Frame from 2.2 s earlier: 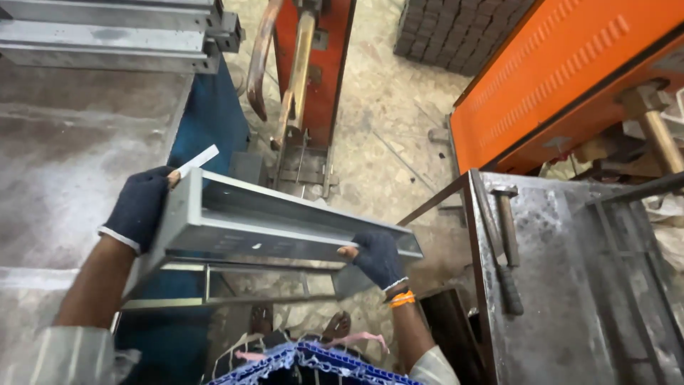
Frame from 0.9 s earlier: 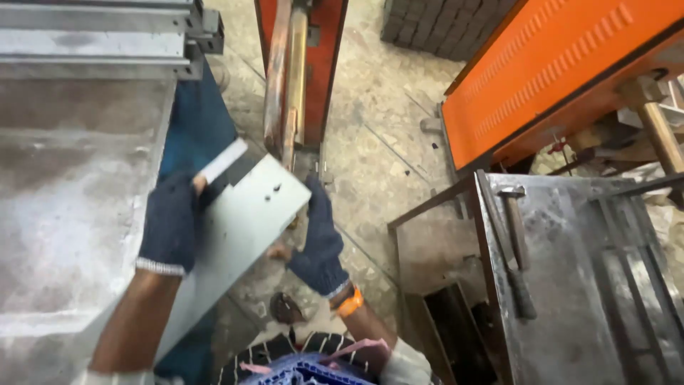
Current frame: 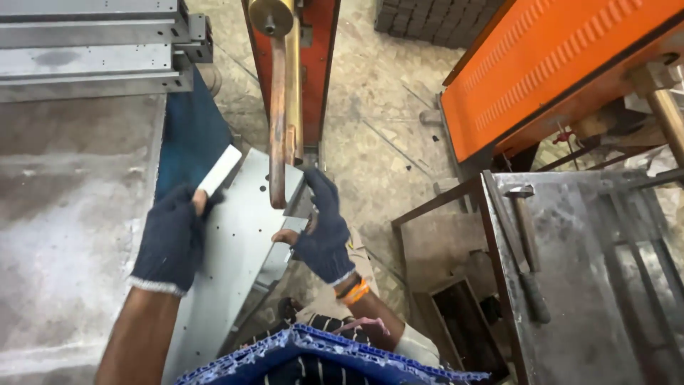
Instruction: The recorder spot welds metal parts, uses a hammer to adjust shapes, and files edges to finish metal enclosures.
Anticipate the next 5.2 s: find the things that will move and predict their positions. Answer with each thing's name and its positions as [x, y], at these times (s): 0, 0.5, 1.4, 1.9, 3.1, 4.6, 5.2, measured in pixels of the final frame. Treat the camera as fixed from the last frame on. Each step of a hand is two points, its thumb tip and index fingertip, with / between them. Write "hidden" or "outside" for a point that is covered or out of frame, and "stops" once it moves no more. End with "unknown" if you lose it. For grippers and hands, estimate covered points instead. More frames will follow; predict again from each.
small flat metal strip: [218, 173] [233, 229] [296, 196] [295, 195] [294, 199] [291, 205] hidden
left hand: [199, 193]/[208, 199] [228, 239]/[235, 225] [240, 208]/[233, 169] [240, 207]/[232, 183] [236, 203]/[228, 172] [233, 209]/[230, 178] [232, 210]/[229, 180]
right hand: [265, 243]/[306, 173] [255, 249]/[249, 234] [311, 180]/[300, 160] [319, 188]/[294, 164] [267, 211]/[291, 164] [267, 216]/[292, 170] [266, 217]/[291, 169]

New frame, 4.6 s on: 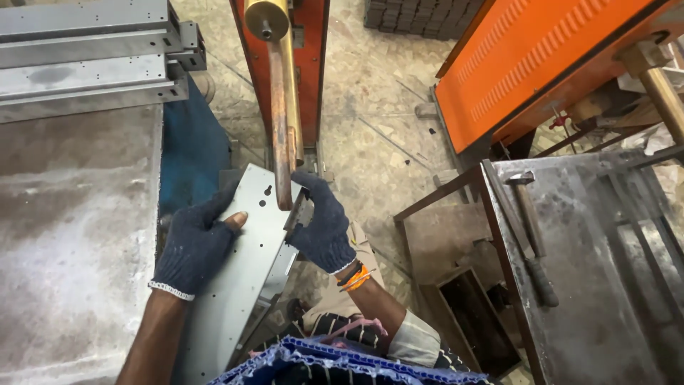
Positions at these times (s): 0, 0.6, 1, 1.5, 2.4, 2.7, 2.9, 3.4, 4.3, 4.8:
grey sheet-metal enclosure frame: [235, 276] [233, 275] [233, 277] [233, 262] [238, 260] [235, 260] [236, 261] [200, 261] [211, 274] [245, 319]
small flat metal strip: [297, 210] hidden hidden hidden hidden hidden hidden hidden [297, 232] [358, 242]
left hand: [241, 217]/[236, 186] [240, 218]/[235, 189] [240, 220]/[233, 186] [246, 197]/[238, 169] [247, 200]/[240, 172] [244, 202]/[238, 176] [245, 204]/[239, 176] [237, 187]/[234, 176] [241, 201]/[237, 191] [270, 245]/[262, 236]
right hand: [274, 222]/[296, 175] [274, 222]/[295, 174] [275, 226]/[295, 178] [276, 209]/[298, 164] [278, 212]/[301, 165] [279, 214]/[300, 170] [279, 215]/[303, 170] [270, 226]/[295, 183] [307, 232]/[307, 205] [372, 249]/[366, 239]

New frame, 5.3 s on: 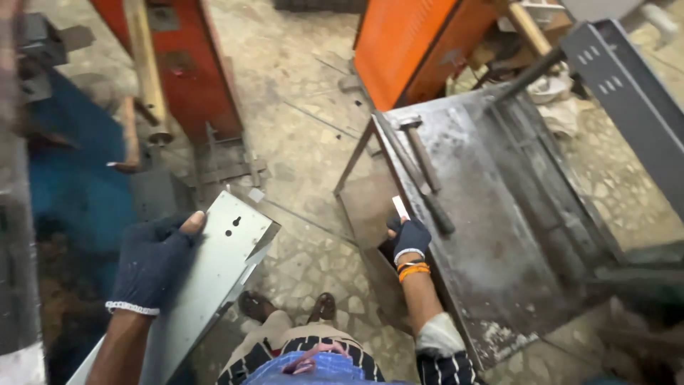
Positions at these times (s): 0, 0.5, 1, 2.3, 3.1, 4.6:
grey sheet-metal enclosure frame: [198, 289] [244, 279] [279, 279] [257, 262] [246, 230] [265, 228]
wooden-handled hammer: [421, 153] [421, 153] [421, 153] [390, 218] [353, 217] [320, 244]
left hand: [201, 217]/[196, 219] [254, 207]/[246, 221] [300, 208]/[289, 204] [280, 188]/[271, 191] [288, 171]/[282, 169] [289, 160]/[289, 156]
right hand: [405, 215]/[398, 215] [430, 222]/[423, 235] [364, 223]/[345, 218] [384, 213]/[394, 202] [343, 222]/[361, 204] [342, 222]/[326, 224]

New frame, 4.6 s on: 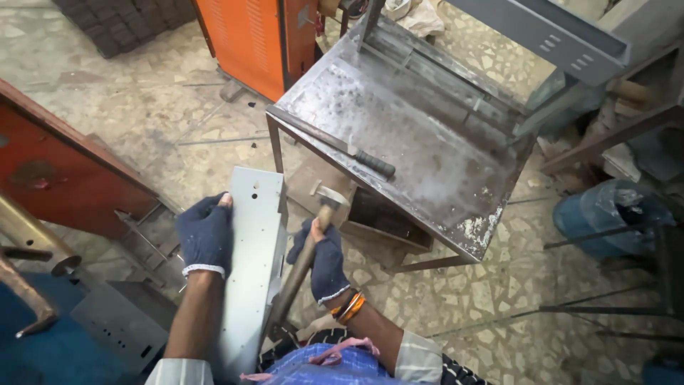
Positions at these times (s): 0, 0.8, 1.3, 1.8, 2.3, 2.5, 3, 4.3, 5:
grey sheet-metal enclosure frame: [248, 273] [235, 300] [246, 310] [293, 244] [425, 151] [447, 109] [459, 66] [441, 79] [441, 79]
wooden-handled hammer: [307, 255] [334, 139] [314, 133] [314, 133] [314, 133] [314, 133] [314, 133] [362, 125] [387, 134]
long flat file with black handle: [331, 141] [331, 141] [331, 141] [331, 141] [331, 141] [331, 141] [331, 141] [331, 141] [283, 179]
left hand: [227, 199]/[225, 195] [210, 243]/[207, 244] [285, 248]/[282, 245] [240, 173]/[261, 176] [239, 191]/[239, 170] [266, 192]/[263, 173] [286, 158]/[283, 145] [315, 162]/[309, 153] [177, 303]/[197, 304]
right hand: [312, 222]/[300, 232] [332, 166]/[341, 138] [323, 265]/[319, 250] [354, 270]/[371, 259] [402, 112]/[444, 92] [409, 57]/[441, 50] [422, 27]/[448, 23] [351, 153]/[354, 151] [298, 199]/[300, 191]

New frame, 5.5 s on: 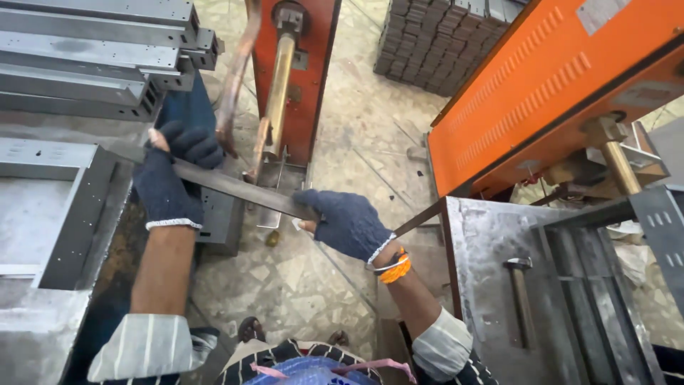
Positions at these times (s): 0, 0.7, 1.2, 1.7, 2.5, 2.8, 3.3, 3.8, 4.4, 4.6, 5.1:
long flat file with black handle: [230, 186] [197, 173] [257, 165] [256, 174] [211, 165] [205, 175] [254, 173] [260, 175] [250, 159] [170, 152] [205, 154]
left hand: [151, 134]/[177, 137] [94, 143]/[121, 147] [180, 143]/[197, 145] [173, 156]/[194, 156] [127, 141]/[162, 142] [116, 152]/[159, 148] [188, 153]/[206, 151] [193, 157]/[207, 155] [177, 144]/[190, 165] [143, 139]/[165, 153] [133, 131]/[156, 135]
right hand: [300, 226]/[297, 197] [285, 197]/[282, 172] [342, 181]/[334, 163] [346, 186]/[343, 166] [303, 185]/[301, 163] [302, 194]/[299, 173] [335, 197]/[335, 177] [341, 190]/[342, 179] [354, 177]/[349, 151] [289, 173]/[287, 149] [310, 194]/[314, 164]

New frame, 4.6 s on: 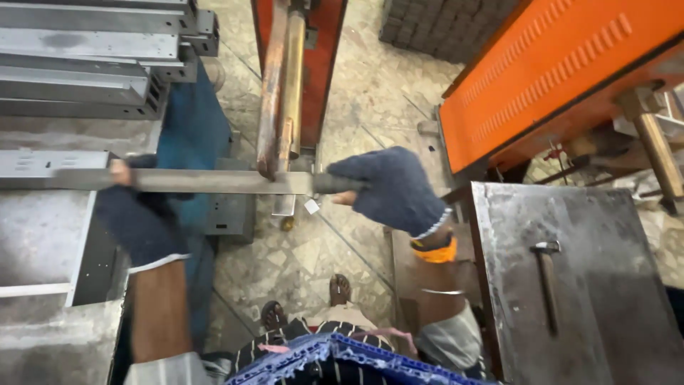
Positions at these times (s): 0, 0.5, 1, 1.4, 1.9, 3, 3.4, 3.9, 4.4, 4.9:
long flat file with black handle: [214, 181] [251, 180] [213, 172] [256, 174] [282, 189] [284, 253] [435, 280] [538, 249] [531, 259] [533, 266]
left hand: [181, 167]/[205, 179] [168, 157]/[191, 158] [134, 151]/[162, 147] [231, 156]/[245, 158] [200, 146]/[214, 156] [217, 199]/[224, 198] [368, 252]/[377, 248] [442, 247]/[442, 255] [417, 246]/[420, 247] [264, 200]/[265, 205]
right hand: [344, 194]/[339, 167] [369, 216]/[371, 182] [345, 202]/[345, 171] [373, 191]/[369, 167] [399, 207]/[398, 173] [366, 272]/[368, 239] [438, 315]/[446, 294] [519, 264]/[531, 260] [497, 250]/[503, 244] [329, 226]/[328, 215]

